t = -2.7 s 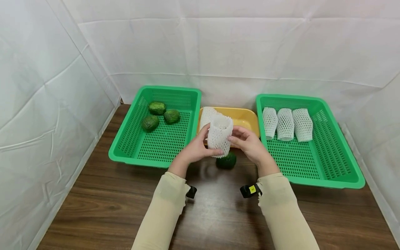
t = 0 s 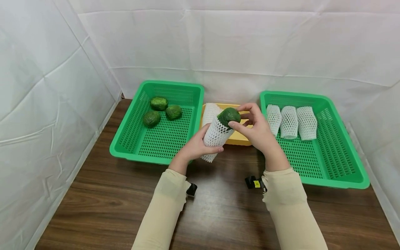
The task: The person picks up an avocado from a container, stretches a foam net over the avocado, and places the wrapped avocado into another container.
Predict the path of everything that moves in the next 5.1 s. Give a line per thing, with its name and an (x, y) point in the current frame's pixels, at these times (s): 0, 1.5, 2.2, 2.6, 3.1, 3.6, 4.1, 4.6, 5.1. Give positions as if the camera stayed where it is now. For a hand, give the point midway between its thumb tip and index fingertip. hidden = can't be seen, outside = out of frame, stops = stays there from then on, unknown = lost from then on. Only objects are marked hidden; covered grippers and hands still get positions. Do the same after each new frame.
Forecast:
white foam net sleeve: (216, 139) (211, 143) (209, 141) (208, 141) (210, 142) (211, 137) (263, 106) (286, 135) (278, 140)
green avocado: (228, 118) (215, 129) (211, 133) (210, 134) (211, 134) (211, 133) (264, 103) (286, 131) (278, 138)
left hand: (222, 135) (221, 134) (219, 130) (219, 129) (218, 130) (211, 120) (211, 119) (216, 126) (216, 126)
right hand: (235, 117) (224, 123) (220, 129) (219, 132) (218, 129) (213, 133) (263, 104) (286, 129) (281, 135)

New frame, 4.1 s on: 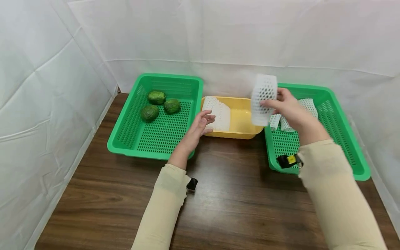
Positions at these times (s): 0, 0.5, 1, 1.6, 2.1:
white foam net sleeve: (264, 100) (287, 129) (279, 134) stops
green avocado: (265, 97) (287, 125) (279, 132) stops
left hand: (211, 114) (215, 121) stops
right hand: (264, 97) (287, 123) (281, 129) (282, 135) (284, 114)

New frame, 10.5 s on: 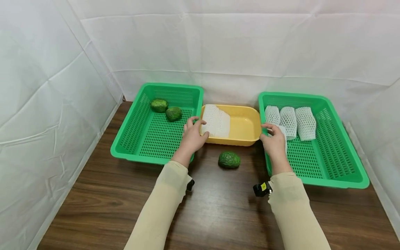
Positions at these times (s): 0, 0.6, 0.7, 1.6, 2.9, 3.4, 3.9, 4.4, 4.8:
green avocado: (229, 160) (229, 160) (229, 160) (229, 160) (229, 160) (229, 160) (228, 159) (225, 156) (248, 113)
white foam net sleeve: (220, 124) (220, 124) (213, 120) (211, 110) (218, 116) (214, 119) (211, 121) (209, 121) (209, 124)
left hand: (209, 127) (207, 125) (207, 125) (207, 126) (214, 119) (219, 122) (218, 124) (218, 123) (221, 126)
right hand: (261, 129) (217, 118) (214, 119) (223, 113) (236, 120) (230, 124) (226, 147) (221, 154) (244, 108)

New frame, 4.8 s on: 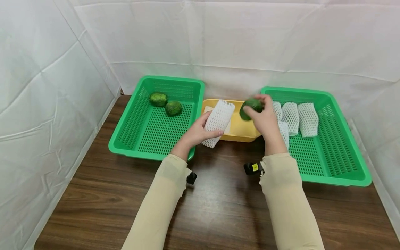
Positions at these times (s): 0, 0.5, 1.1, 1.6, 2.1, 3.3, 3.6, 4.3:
green avocado: (251, 109) (239, 95) (235, 99) (225, 106) (219, 116) (212, 131) (211, 130) (216, 126)
white foam net sleeve: (218, 123) (219, 123) (219, 124) (216, 128) (214, 133) (212, 134) (211, 133) (216, 126)
left hand: (222, 122) (223, 122) (223, 122) (222, 122) (222, 122) (220, 117) (218, 116) (216, 114)
right hand: (247, 104) (248, 92) (244, 94) (235, 100) (228, 106) (218, 118) (218, 121) (226, 107)

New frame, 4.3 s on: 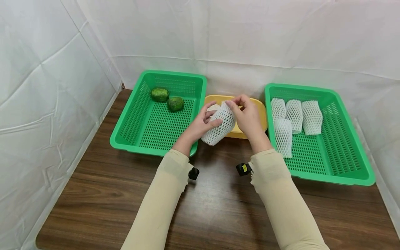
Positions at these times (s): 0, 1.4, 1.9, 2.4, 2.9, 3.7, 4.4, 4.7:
green avocado: (220, 124) (225, 108) (223, 108) (228, 111) (259, 93) (312, 132) (299, 138) (298, 137)
white foam net sleeve: (219, 124) (225, 108) (223, 108) (228, 111) (259, 93) (312, 134) (298, 139) (298, 139)
left hand: (220, 111) (226, 122) (223, 121) (222, 114) (220, 112) (222, 117) stops
right hand: (229, 104) (228, 105) (228, 107) (229, 106) (260, 88) (313, 123) (300, 129) (300, 128)

